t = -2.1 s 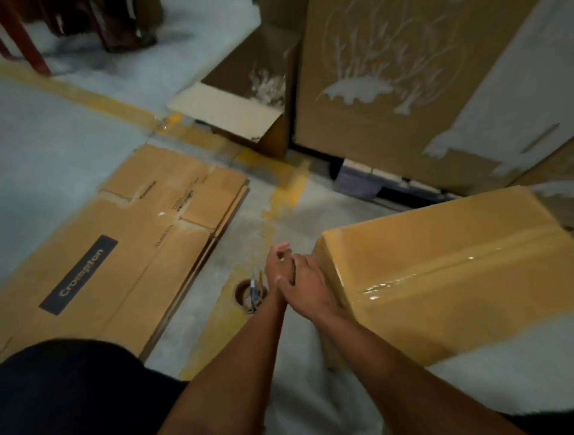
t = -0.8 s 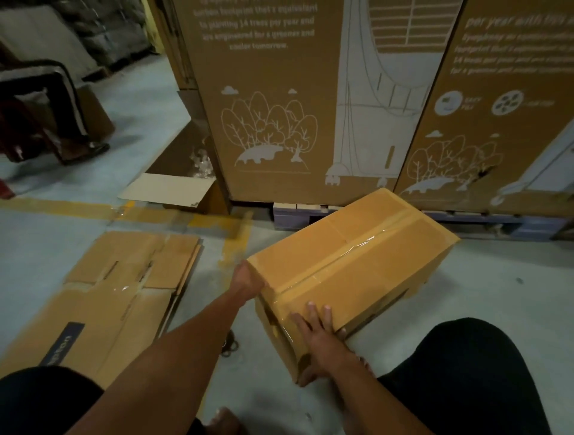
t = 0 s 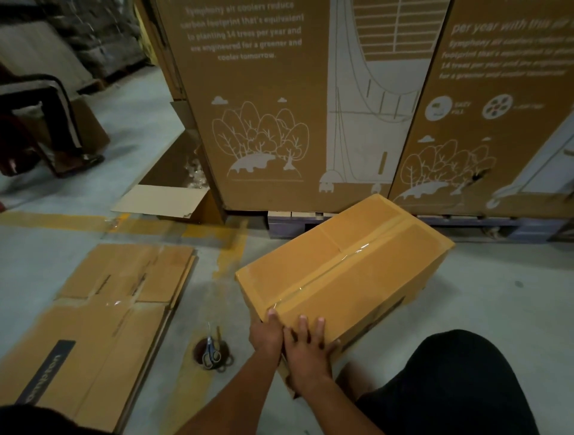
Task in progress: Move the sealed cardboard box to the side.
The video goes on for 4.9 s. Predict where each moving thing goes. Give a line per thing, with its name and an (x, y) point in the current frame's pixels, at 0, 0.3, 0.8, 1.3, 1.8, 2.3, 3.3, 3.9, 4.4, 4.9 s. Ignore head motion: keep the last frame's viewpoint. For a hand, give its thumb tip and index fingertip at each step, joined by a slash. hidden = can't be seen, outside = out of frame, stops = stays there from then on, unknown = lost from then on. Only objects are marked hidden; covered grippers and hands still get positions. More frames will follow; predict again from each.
taped Crompton cardboard box: (345, 274) (344, 275) (329, 262) (327, 250) (339, 243) (360, 234) (351, 277) (296, 256) (308, 282) (302, 282)
left hand: (271, 311)/(269, 316) (262, 311)/(267, 328) (263, 324)/(274, 328) (270, 328)/(278, 333) (273, 302)/(280, 307) (265, 283)/(271, 291) (308, 190)/(299, 196) (285, 248)/(279, 231) (337, 289)/(343, 287) (367, 297)/(354, 304)
right hand: (293, 370)/(289, 322) (288, 373)/(285, 327) (267, 320)/(261, 305) (256, 289)/(255, 277) (289, 269)/(285, 253) (324, 250)/(323, 227) (323, 216)/(321, 223) (391, 201)/(388, 223) (416, 283)/(420, 289) (399, 292)/(397, 279)

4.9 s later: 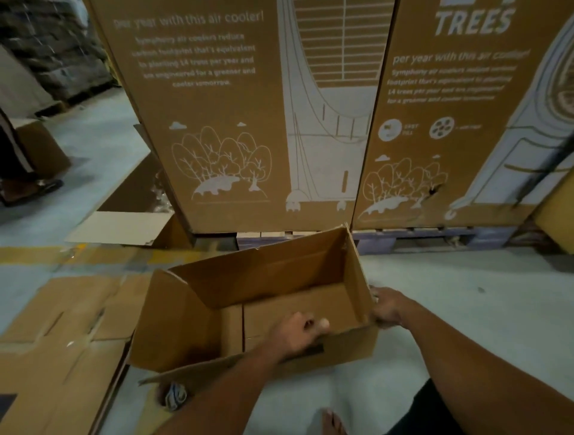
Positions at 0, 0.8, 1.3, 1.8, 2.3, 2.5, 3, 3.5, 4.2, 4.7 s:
taped Crompton cardboard box: (265, 309) (249, 303) (239, 304) (251, 308) (258, 313) (258, 314) (265, 314) (282, 307) (446, 316) (433, 291)
left hand: (329, 321)/(319, 328) (223, 276)/(217, 247) (188, 276)/(180, 253) (205, 282)/(205, 272) (227, 306)/(225, 314) (239, 319)/(238, 313) (241, 322)/(240, 315) (247, 313)/(249, 309) (442, 371)/(425, 329) (414, 341)/(403, 312)
right hand: (361, 312)/(359, 299) (342, 331)/(345, 316) (278, 336)/(284, 336) (299, 318)/(296, 315) (308, 291)/(332, 269) (330, 297)/(352, 298) (346, 299)/(355, 303) (363, 295)/(367, 304) (517, 403)/(519, 422) (464, 358)/(485, 363)

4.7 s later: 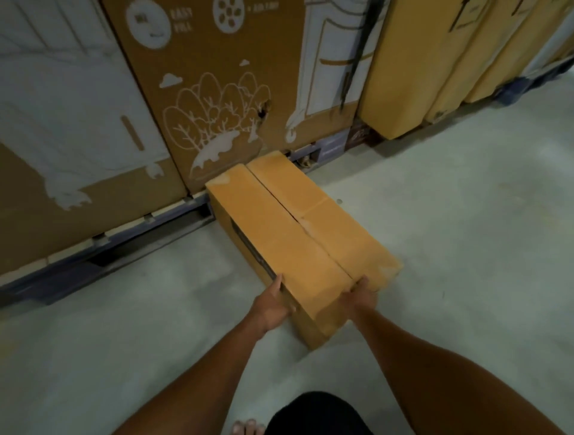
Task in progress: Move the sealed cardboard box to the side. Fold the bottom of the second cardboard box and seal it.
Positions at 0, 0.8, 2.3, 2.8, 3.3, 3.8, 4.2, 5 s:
taped Crompton cardboard box: (296, 238) (178, 258) stops
Crompton cardboard box with torn flap: hidden hidden outside outside hidden hidden hidden (43, 377)
left hand: (294, 307)/(275, 276) outside outside outside unknown
right hand: (343, 291)/(361, 282) outside outside outside outside unknown

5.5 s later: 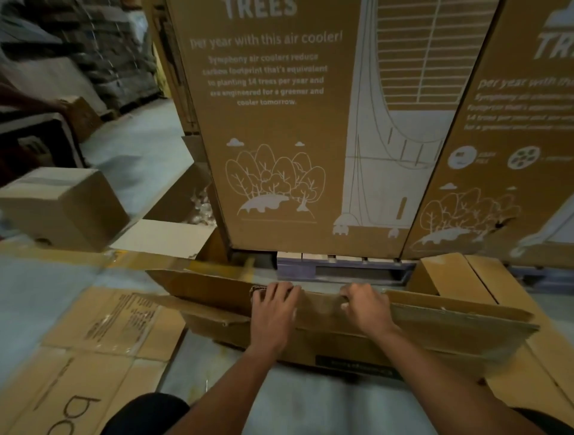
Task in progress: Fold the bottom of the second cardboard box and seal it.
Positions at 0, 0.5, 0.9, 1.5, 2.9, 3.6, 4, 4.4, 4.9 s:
Crompton cardboard box with torn flap: (332, 327) (333, 326) (328, 321) (352, 329) (319, 336) (315, 331) (312, 334) (316, 332) (318, 339)
left hand: (299, 319)/(299, 290) (303, 334)/(298, 293) (302, 304)/(301, 289) (295, 315)/(302, 310) (202, 300)/(204, 309) (220, 345)/(223, 315) (216, 283)/(217, 303) (229, 328)/(207, 300) (229, 341)/(212, 316)
right hand: (344, 299)/(340, 295) (337, 305)/(342, 295) (336, 309)/(340, 298) (368, 279)/(365, 270) (416, 293)/(420, 309) (373, 353)/(392, 355) (355, 356)/(353, 356) (358, 321)/(378, 291) (386, 354)/(425, 329)

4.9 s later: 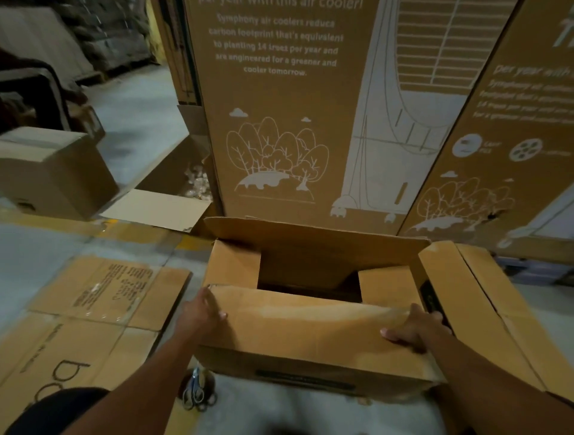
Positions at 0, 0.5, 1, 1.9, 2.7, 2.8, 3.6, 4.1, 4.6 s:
Crompton cardboard box with torn flap: (314, 314) (313, 315) (306, 311) (307, 307) (304, 307) (307, 308) (315, 304) stops
roll of brown packing tape: (196, 387) (196, 387) (196, 387) (196, 387) (196, 387) (196, 387) (196, 387) (196, 387) (187, 394)
blue-handled scissors: (195, 387) (195, 387) (195, 387) (195, 387) (195, 387) (195, 387) (195, 387) (193, 372) (197, 375)
left hand: (225, 312)/(208, 287) (239, 297)/(218, 257) (225, 285)/(217, 277) (234, 282)/(215, 261) (248, 285)/(249, 274) (253, 288)/(249, 263) (124, 369)/(130, 349) (161, 398)/(165, 371) (178, 389)/(178, 381)
right hand: (378, 330)/(416, 309) (356, 275)/(361, 240) (378, 290)/(395, 281) (378, 296)/(392, 286) (336, 293)/(353, 274) (317, 292)/(333, 267) (156, 370)/(155, 366) (190, 399)/(185, 375) (195, 406)/(187, 387)

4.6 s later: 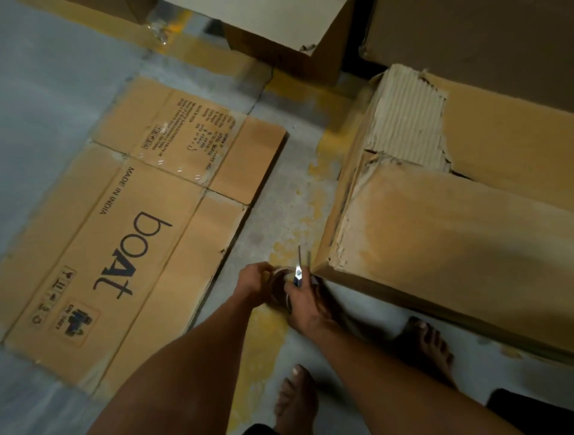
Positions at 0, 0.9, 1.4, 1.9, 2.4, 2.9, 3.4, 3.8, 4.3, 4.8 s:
roll of brown packing tape: (283, 287) (330, 257) outside outside outside (555, 208) (543, 205) (562, 188) (534, 206) (531, 208)
blue-handled scissors: (299, 274) (420, 190) outside outside stops
left hand: (276, 284)/(275, 273) (258, 254)/(285, 284) outside outside (478, 83)/(485, 119) (355, 109)/(349, 127) (353, 133)/(346, 153) (355, 123)/(347, 140) (354, 138)/(352, 155) (432, 145)/(364, 114)
right hand: (297, 310)/(286, 284) (406, 377)/(380, 290) outside outside outside outside outside outside outside outside

